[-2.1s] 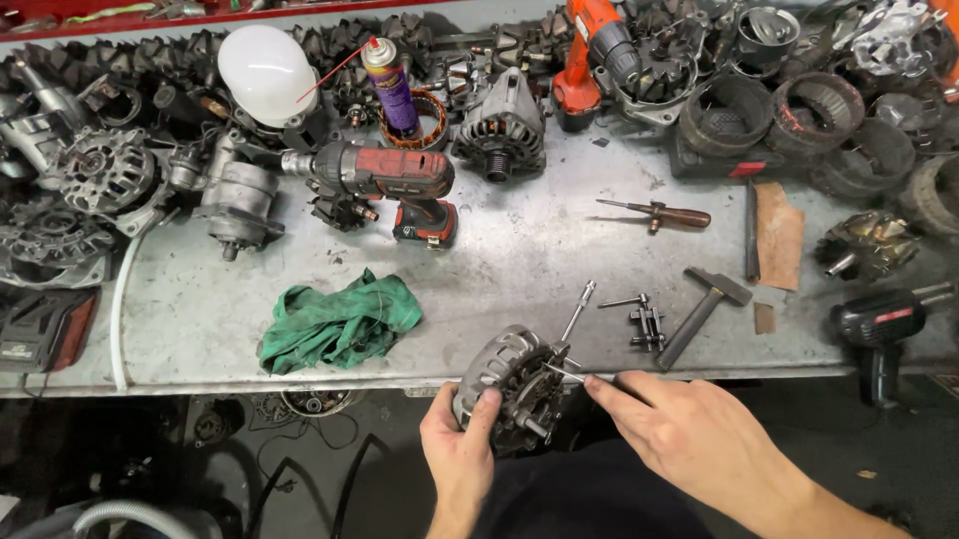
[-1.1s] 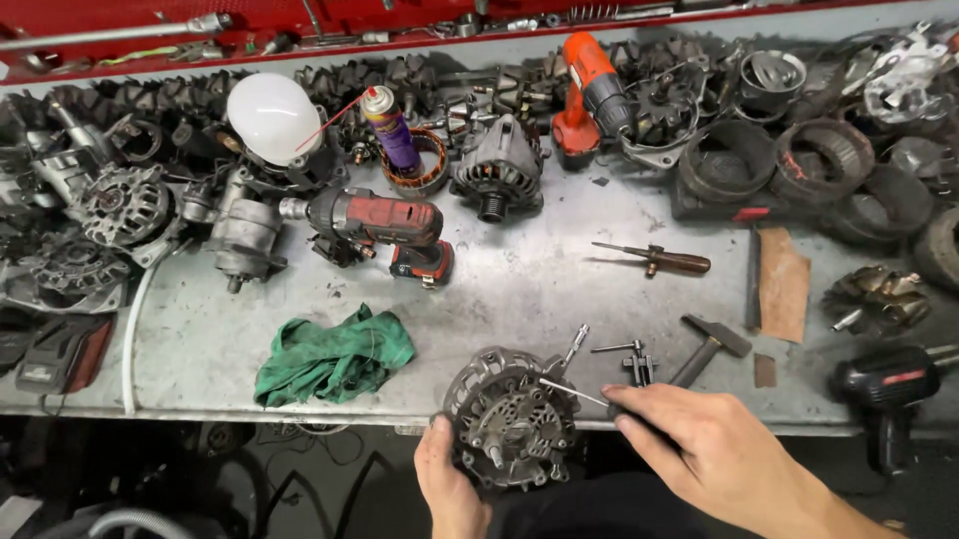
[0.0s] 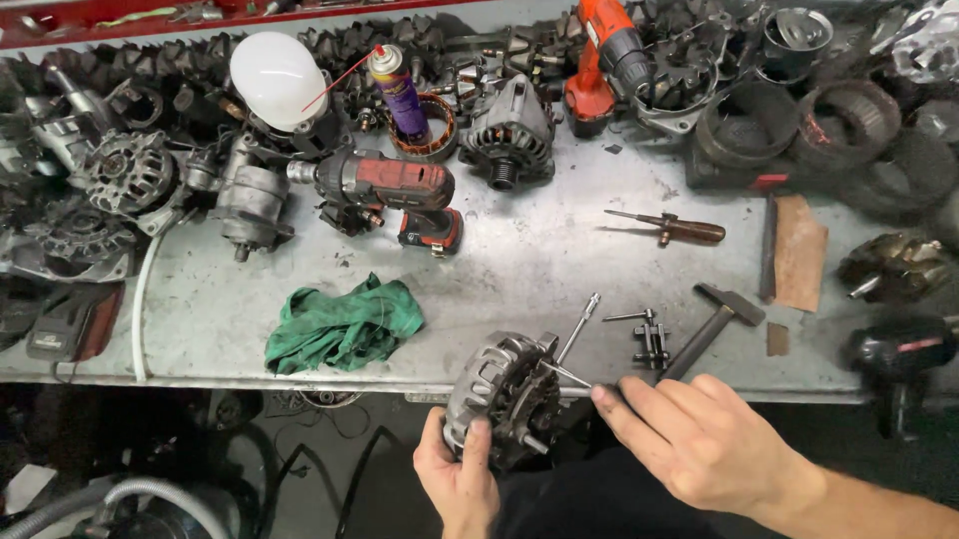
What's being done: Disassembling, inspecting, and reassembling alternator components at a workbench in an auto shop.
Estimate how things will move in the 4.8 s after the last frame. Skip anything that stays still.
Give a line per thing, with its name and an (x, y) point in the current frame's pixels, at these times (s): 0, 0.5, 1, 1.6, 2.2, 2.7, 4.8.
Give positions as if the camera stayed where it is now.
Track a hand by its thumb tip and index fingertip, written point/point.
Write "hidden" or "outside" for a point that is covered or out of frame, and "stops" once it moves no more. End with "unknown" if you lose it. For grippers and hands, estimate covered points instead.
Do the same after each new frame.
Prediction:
alternator rear housing with rectifier: (505, 397) (497, 409) (506, 419) (512, 419) (518, 423) (507, 417) hidden
black-handled screwdriver: (602, 392) (589, 415) (598, 402) (585, 430) (563, 431) (571, 435) hidden
left hand: (481, 418)/(478, 429) (464, 431)/(466, 435) (462, 423)/(473, 420) (472, 428)/(478, 430) (465, 416)/(486, 405) (493, 423)/(487, 434) unknown
right hand: (644, 440)/(605, 390) (645, 467)/(596, 417) (634, 442)/(601, 398) (633, 484)/(587, 423) (587, 467)/(561, 427) (620, 487)/(566, 427) outside

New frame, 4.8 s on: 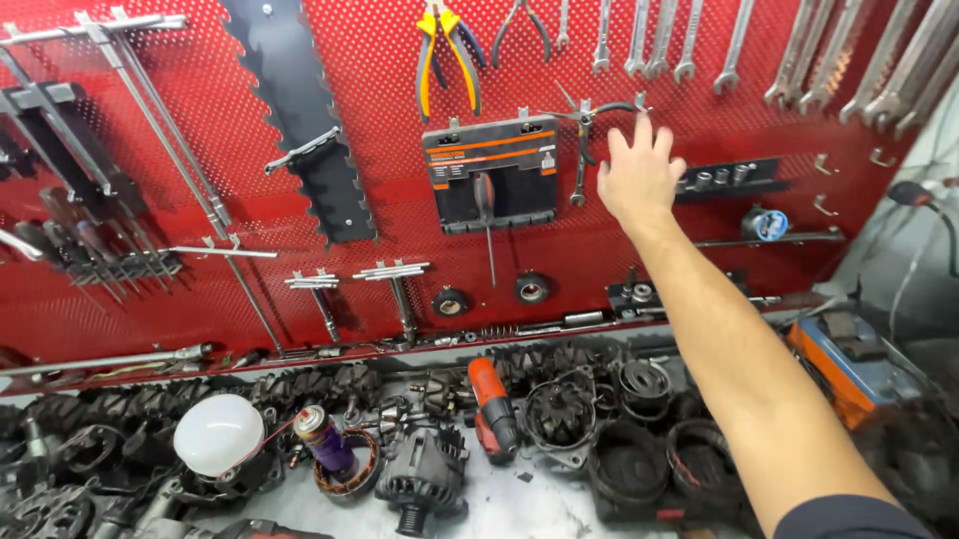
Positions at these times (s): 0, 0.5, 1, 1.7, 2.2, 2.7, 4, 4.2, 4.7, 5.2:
needle-nose pliers with black and yellow handles: (593, 118) (584, 109) (604, 289) outside outside outside outside outside outside outside
right hand: (602, 167)/(611, 144) (572, 159)/(610, 106) (598, 319)/(600, 284) outside outside outside outside outside outside outside

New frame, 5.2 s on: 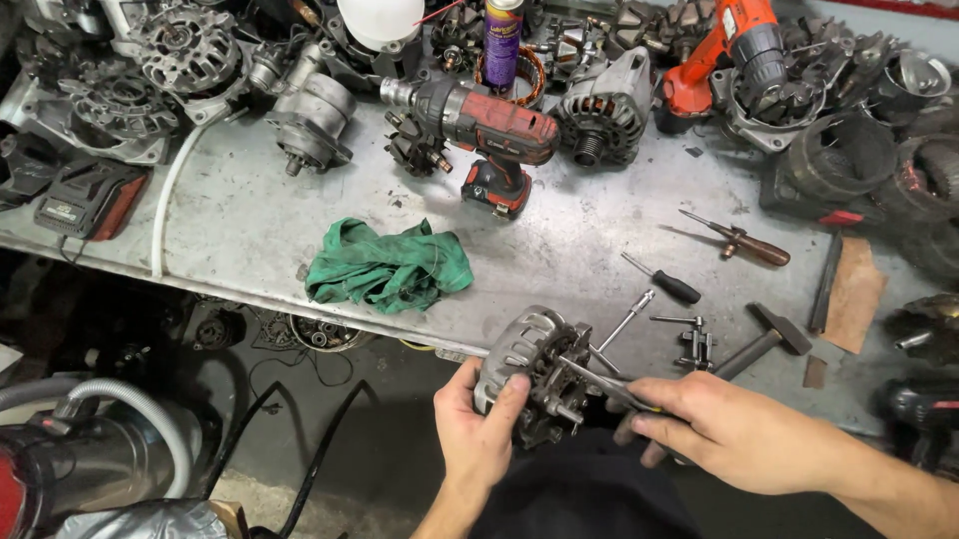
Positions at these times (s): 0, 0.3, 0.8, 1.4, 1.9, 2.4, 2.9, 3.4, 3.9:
alternator rear housing with rectifier: (533, 376) (533, 373) (534, 375) (530, 384) (543, 382) (562, 377) (565, 389) (571, 381) (573, 380)
needle-nose pliers with black and yellow handles: (626, 397) (625, 397) (625, 393) (619, 400) (634, 399) (648, 400) (652, 410) (644, 388) (656, 390)
left hand: (520, 377)/(517, 377) (533, 382)/(519, 382) (547, 394)/(517, 397) (539, 401)/(515, 407) (552, 391)/(534, 390) (553, 369)/(540, 380) (569, 388)/(555, 383) (573, 381)/(551, 384) (571, 379)/(548, 388)
right hand: (635, 427)/(621, 425) (628, 425)/(608, 420) (650, 431)/(632, 392) (625, 423)/(622, 419) (637, 428)/(625, 422) (647, 421)/(641, 420) (656, 431)/(646, 412) (669, 433)/(649, 381) (696, 438)/(661, 373)

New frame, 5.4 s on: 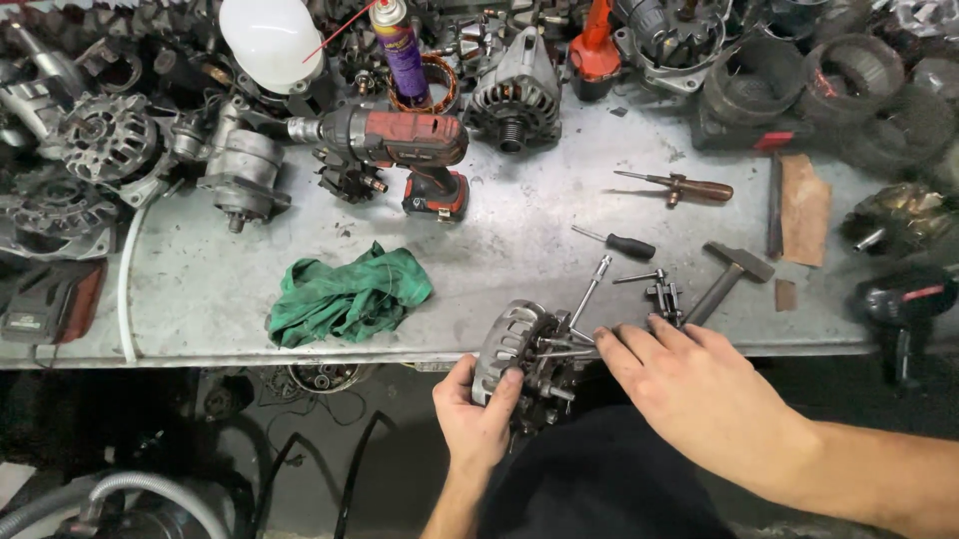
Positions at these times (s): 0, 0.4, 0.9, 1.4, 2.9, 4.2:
alternator rear housing with rectifier: (523, 365) (522, 366) (517, 365) (513, 361) (535, 399) (568, 390)
needle-nose pliers with black and yellow handles: (599, 350) (593, 353) (585, 347) (576, 346) (581, 338) (605, 333)
left hand: (515, 372)/(506, 379) (518, 373)/(505, 382) (515, 371)/(506, 373) (510, 365)/(500, 372) (469, 368)/(497, 362) (526, 359)/(541, 365)
right hand: (645, 381)/(602, 323) (646, 382)/(597, 336) (640, 380)/(584, 327) (621, 368)/(574, 320) (624, 347)/(570, 316) (656, 323)/(594, 318)

